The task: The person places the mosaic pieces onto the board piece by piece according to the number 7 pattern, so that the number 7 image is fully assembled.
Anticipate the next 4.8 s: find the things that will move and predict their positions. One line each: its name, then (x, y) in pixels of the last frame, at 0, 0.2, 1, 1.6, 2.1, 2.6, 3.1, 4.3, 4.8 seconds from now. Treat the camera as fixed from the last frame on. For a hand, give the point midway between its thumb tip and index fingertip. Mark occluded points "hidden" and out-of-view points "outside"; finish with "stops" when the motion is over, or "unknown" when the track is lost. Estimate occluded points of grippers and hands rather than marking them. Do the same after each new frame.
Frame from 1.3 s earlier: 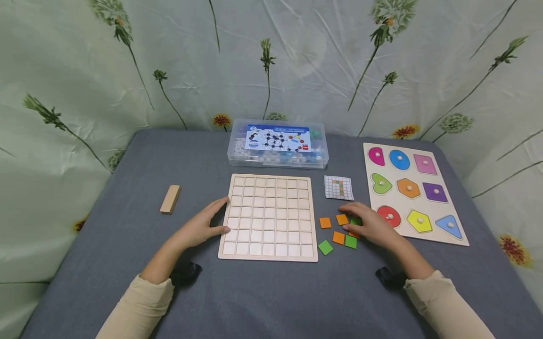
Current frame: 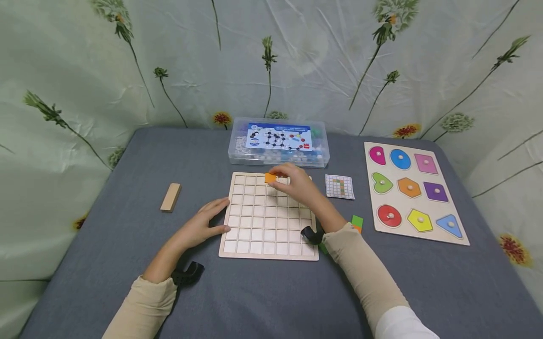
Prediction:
orange square mosaic tile: (271, 178) (264, 184) (262, 189) stops
green square mosaic tile: (326, 246) (326, 246) (326, 246) (326, 246) (326, 246) (326, 246) (325, 244) (274, 187) (272, 189)
right hand: (266, 179) (260, 184) (260, 189) (274, 176) (318, 202) (323, 242) (324, 247) (272, 187) (271, 189)

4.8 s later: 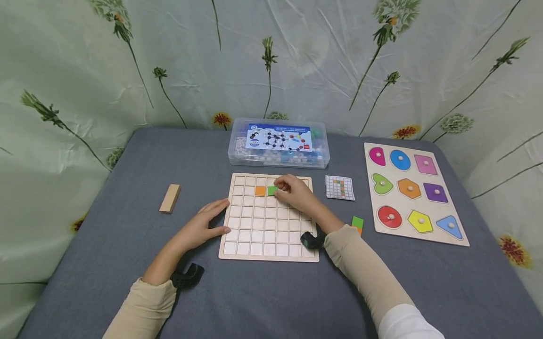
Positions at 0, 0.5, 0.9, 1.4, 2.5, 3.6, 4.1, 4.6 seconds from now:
orange square mosaic tile: (326, 223) (326, 223) (326, 223) (326, 223) (308, 191) (282, 191) stops
right hand: (271, 190) (272, 186) (297, 182) (319, 217) (306, 193) (280, 191) (290, 182) (339, 200)

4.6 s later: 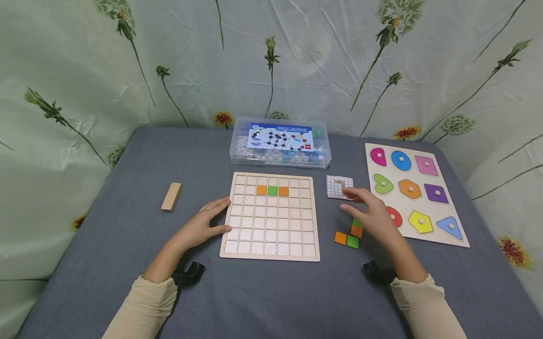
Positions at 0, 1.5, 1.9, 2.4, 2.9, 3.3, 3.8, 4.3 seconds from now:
green square mosaic tile: (357, 223) (329, 205) (297, 196) (285, 201) stops
right hand: (340, 200) (327, 207) (295, 198) (282, 203) (282, 202) (283, 203) (299, 198) (334, 224)

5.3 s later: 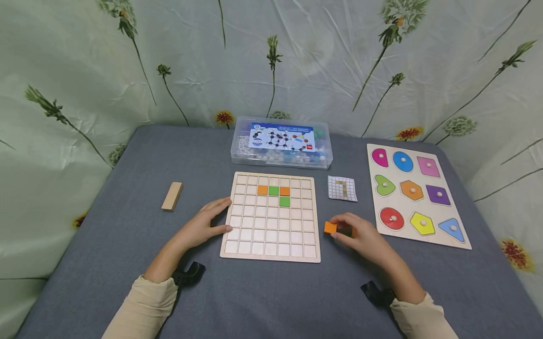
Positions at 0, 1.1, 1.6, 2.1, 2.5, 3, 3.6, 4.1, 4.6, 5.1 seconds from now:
orange square mosaic tile: (330, 228) (286, 212) stops
green square mosaic tile: (353, 243) (353, 243) (353, 243) (353, 243) (353, 243) (344, 243) (335, 235) (296, 221) (287, 224) (285, 224)
right hand: (329, 231) (284, 213) (284, 214) (315, 220) (344, 236) (341, 244) (332, 238) (295, 225) (284, 227) (283, 225)

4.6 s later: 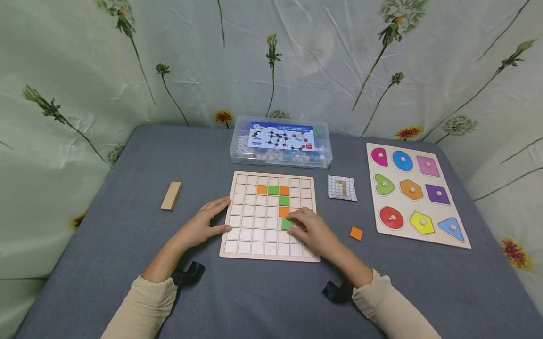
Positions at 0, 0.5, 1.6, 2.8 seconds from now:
right hand: (284, 226) (283, 225) (345, 226) unknown

